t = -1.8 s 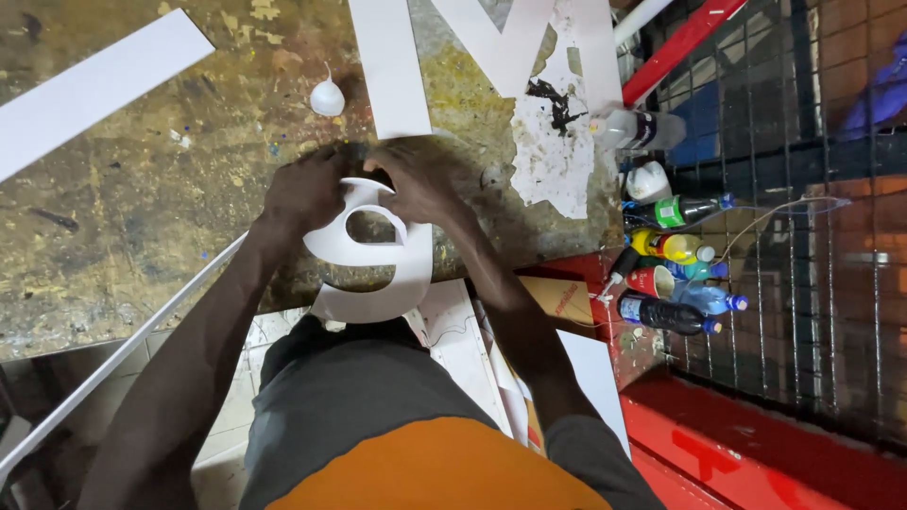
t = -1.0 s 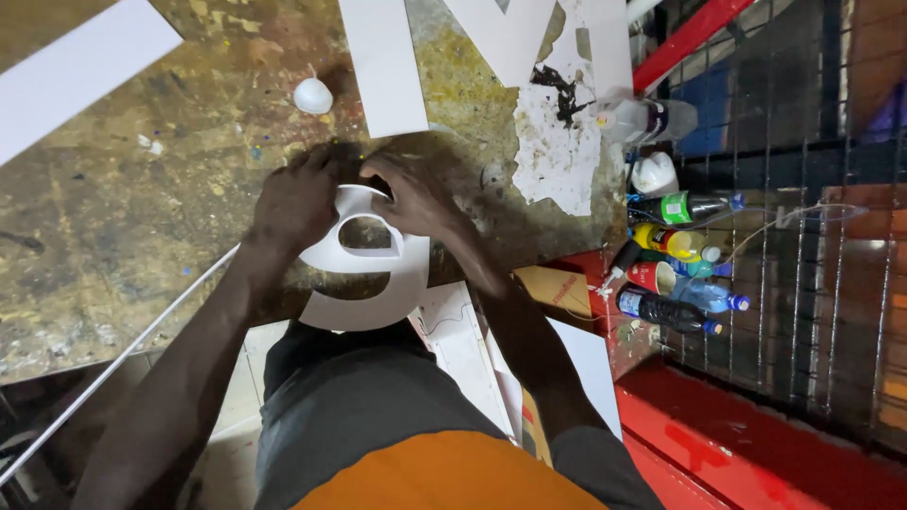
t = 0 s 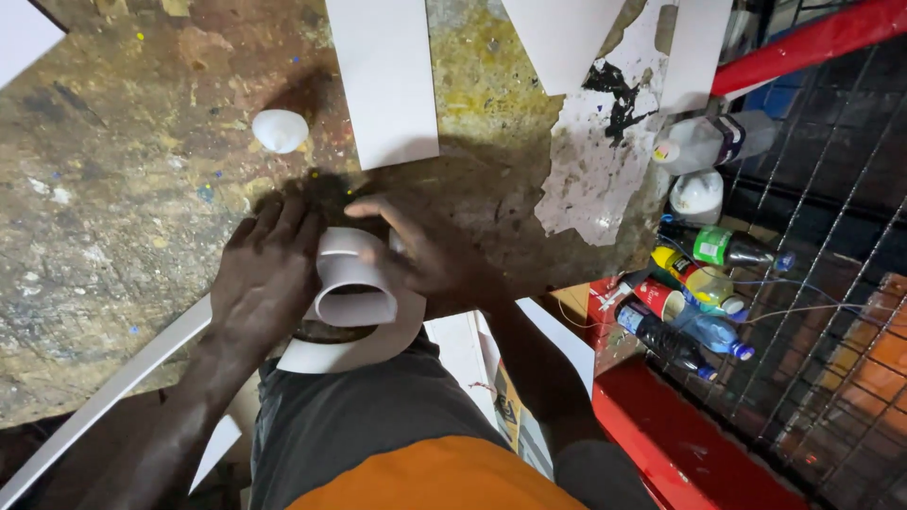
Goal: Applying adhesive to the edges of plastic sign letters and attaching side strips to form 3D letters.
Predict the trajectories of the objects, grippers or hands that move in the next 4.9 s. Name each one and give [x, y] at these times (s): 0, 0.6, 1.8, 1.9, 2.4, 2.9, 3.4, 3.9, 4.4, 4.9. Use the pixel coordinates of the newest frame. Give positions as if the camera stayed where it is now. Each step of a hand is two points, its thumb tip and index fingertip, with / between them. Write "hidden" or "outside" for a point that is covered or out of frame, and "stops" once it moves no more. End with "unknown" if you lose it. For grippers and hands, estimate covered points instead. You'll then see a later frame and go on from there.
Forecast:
white plastic letter a: [350, 306] [340, 308] [305, 305] [305, 303] [309, 298] [308, 296] [304, 296] [301, 304] [302, 307] [313, 302]
long flexible white plastic strip: [177, 333] [140, 351] [116, 304] [123, 317] [129, 304] [126, 298] [125, 300] [118, 314] [104, 317] [107, 315]
left hand: [301, 258]/[321, 216] [274, 271]/[294, 223] [239, 250]/[259, 200] [243, 264]/[264, 197] [242, 248]/[261, 215] [250, 254]/[272, 207] [268, 237]/[279, 198] [262, 226]/[278, 205] [265, 215]/[277, 191] [256, 215]/[273, 177]
right hand: [363, 262]/[347, 210] [343, 259]/[346, 213] [354, 258]/[345, 212] [357, 257]/[348, 213] [355, 257]/[360, 206] [354, 256]/[351, 214] [353, 255]/[348, 217] [348, 259]/[340, 208] [346, 250]/[331, 184] [304, 178]/[317, 98]

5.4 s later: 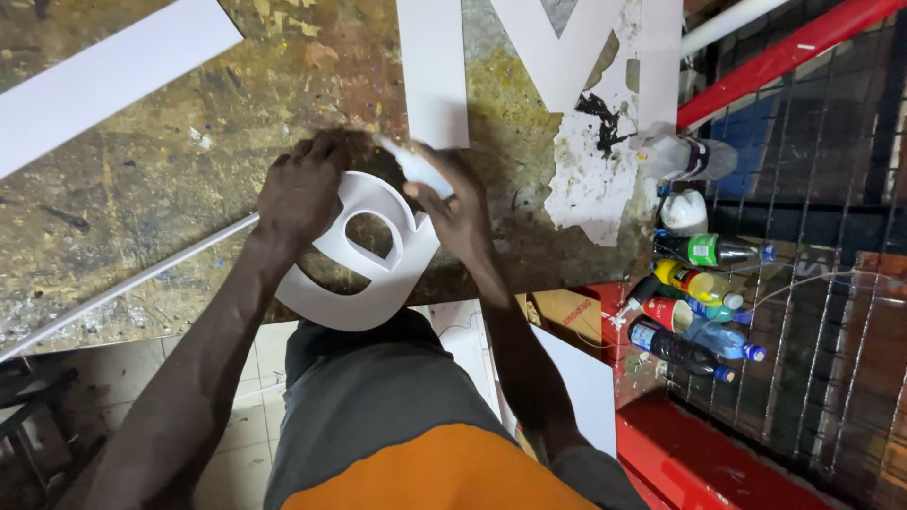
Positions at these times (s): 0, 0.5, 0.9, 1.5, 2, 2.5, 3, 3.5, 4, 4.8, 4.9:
small white glue bottle: [421, 171] [412, 223] [397, 220] [393, 216] [410, 217] [408, 232] [416, 241] [398, 220] [424, 207] [357, 119] [357, 119]
right hand: [405, 182]/[412, 142] [389, 223]/[400, 205] [389, 217]/[385, 205] [394, 212]/[383, 198] [402, 215]/[395, 203] [401, 226]/[397, 217] [402, 234]/[405, 222] [393, 214]/[385, 201] [405, 208]/[419, 194] [379, 141]/[394, 107] [389, 151]/[401, 139]

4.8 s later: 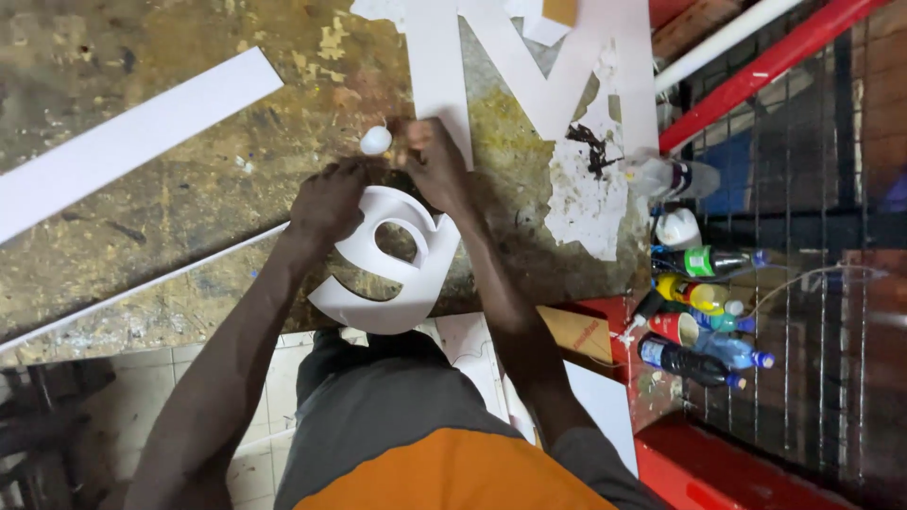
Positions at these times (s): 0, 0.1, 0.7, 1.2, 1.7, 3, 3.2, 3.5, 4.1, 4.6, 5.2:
white plastic letter a: [377, 264] [377, 262] [365, 272] [357, 277] [364, 281] [355, 270] [351, 271] [347, 272] [346, 258] [353, 239] [348, 232]
long flexible white plastic strip: [224, 252] [224, 250] [241, 229] [237, 221] [222, 238] [193, 228] [188, 247] [187, 264] [231, 220] [252, 213] [253, 213]
left hand: [352, 209]/[364, 183] [353, 209]/[366, 180] [353, 204]/[372, 185] [355, 202]/[380, 183] [372, 201]/[392, 183] [317, 207]/[321, 184] [310, 206]/[331, 180] [331, 203]/[341, 182] [349, 192]/[349, 178] [336, 190]/[349, 176] [353, 175]/[353, 177]
right hand: [393, 158]/[406, 130] [402, 167]/[412, 158] [404, 202]/[410, 204] [400, 210]/[400, 205] [407, 212]/[397, 200] [402, 205]/[389, 192] [396, 205]/[386, 194] [395, 210]/[387, 200] [398, 212]/[398, 189] [401, 206]/[394, 184] [406, 196]/[396, 181]

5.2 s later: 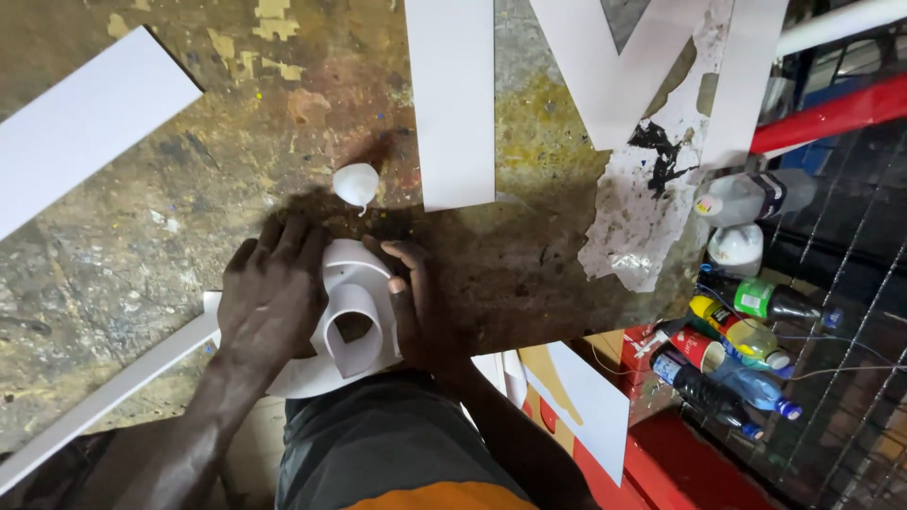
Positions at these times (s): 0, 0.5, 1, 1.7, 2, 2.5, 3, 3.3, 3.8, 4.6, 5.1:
white plastic letter a: [320, 337] [318, 332] [316, 343] [317, 343] [317, 345] [318, 337] [327, 327] [331, 320] [321, 321] [321, 308] [317, 312]
long flexible white plastic strip: [181, 341] [186, 349] [179, 363] [162, 381] [168, 388] [161, 385] [162, 373] [173, 362] [163, 367] [160, 340] [145, 337]
small white glue bottle: [356, 184] [356, 184] [356, 184] [356, 184] [356, 184] [356, 184] [356, 184] [362, 181] [444, 307] [388, 370] [386, 369]
left hand: [325, 244]/[326, 240] [311, 268]/[335, 231] [319, 259]/[339, 223] [311, 259]/[345, 234] [317, 264]/[344, 233] [322, 259]/[331, 213] [331, 257]/[352, 221] [336, 250]/[349, 215] [329, 257]/[341, 209] [321, 243]/[345, 209] [322, 244]/[347, 210]
right hand: [398, 280]/[385, 250] [395, 280]/[380, 251] [395, 281]/[380, 251] [385, 275]/[367, 241] [383, 270]/[367, 241] [388, 272]/[381, 246] [387, 247]/[395, 211] [341, 199]/[377, 134] [425, 322]/[456, 281] [370, 348]/[373, 347] [366, 342]/[372, 343]

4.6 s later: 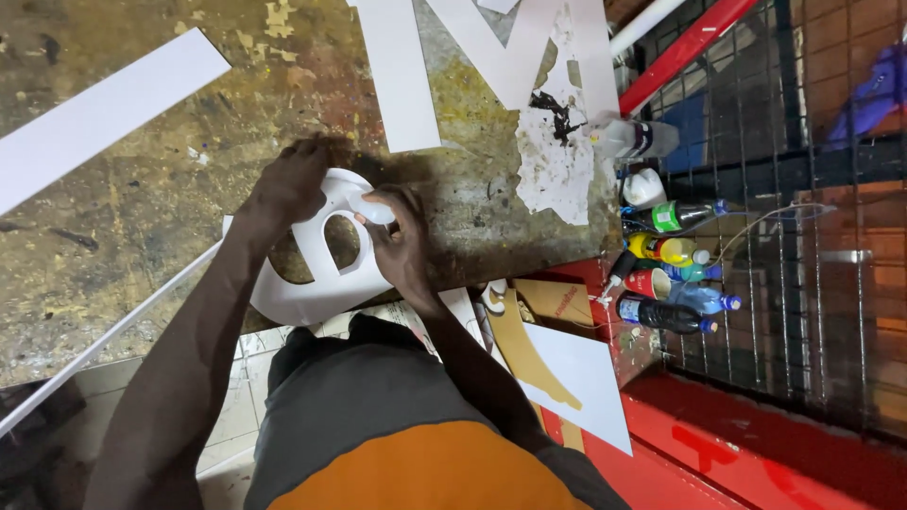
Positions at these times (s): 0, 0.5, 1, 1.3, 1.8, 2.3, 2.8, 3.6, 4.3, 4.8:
white plastic letter a: [316, 252] [313, 252] [313, 250] [313, 249] [315, 249] [323, 251] [324, 254] [334, 254] stops
long flexible white plastic strip: [181, 275] [172, 265] [175, 251] [172, 252] [170, 271] [178, 284] [178, 287] [195, 279] [218, 239] [207, 248]
small white glue bottle: [374, 211] [373, 213] [378, 217] [382, 219] [374, 214] [423, 196] [372, 116] [357, 114] stops
left hand: [314, 189]/[331, 165] [315, 186]/[332, 164] [317, 186]/[334, 160] [322, 187]/[337, 157] [321, 191]/[339, 151] [325, 189]/[343, 155] [327, 192]/[344, 154] [337, 186]/[355, 162] [351, 199]/[368, 176] [355, 203]/[375, 181]
right hand: [359, 211]/[361, 199] [356, 213]/[360, 202] [359, 215]/[368, 202] [362, 215]/[374, 204] [352, 217]/[361, 203] [413, 198]/[436, 194] [356, 121]/[377, 96] [375, 174]/[373, 167] [377, 184]/[375, 177] [377, 182]/[375, 180]

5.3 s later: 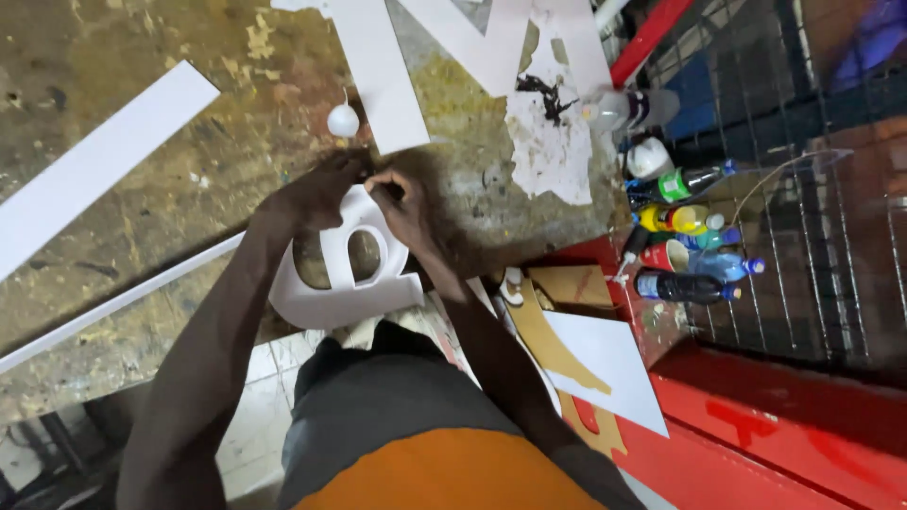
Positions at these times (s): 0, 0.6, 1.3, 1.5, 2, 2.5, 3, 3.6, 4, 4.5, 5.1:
white plastic letter a: [337, 262] [319, 254] [290, 226] [287, 221] [295, 204] [300, 193] [302, 207] [300, 200] [295, 184] [296, 196] [293, 221]
long flexible white plastic strip: [200, 259] [149, 240] [175, 292] [185, 285] [206, 250] [217, 214] [217, 246] [199, 257] [206, 225] [187, 264] [108, 420]
left hand: [336, 217]/[366, 162] [274, 212]/[251, 186] [299, 186]/[291, 180] [307, 180]/[299, 177] [324, 204]/[314, 165] [312, 176]/[321, 159] [331, 226]/[319, 185] [317, 197]/[325, 175] [316, 182]/[325, 160] [327, 197]/[327, 166] [317, 186]/[319, 159]
right hand: [370, 182]/[368, 181] [368, 175]/[364, 174] [375, 176]/[372, 169] [373, 175]/[368, 171] [382, 175]/[384, 163] [383, 171]/[384, 168] [384, 174]/[381, 171] [382, 164]/[372, 161] [362, 141]/[354, 135] [357, 145]/[344, 135] [361, 162]/[363, 158]

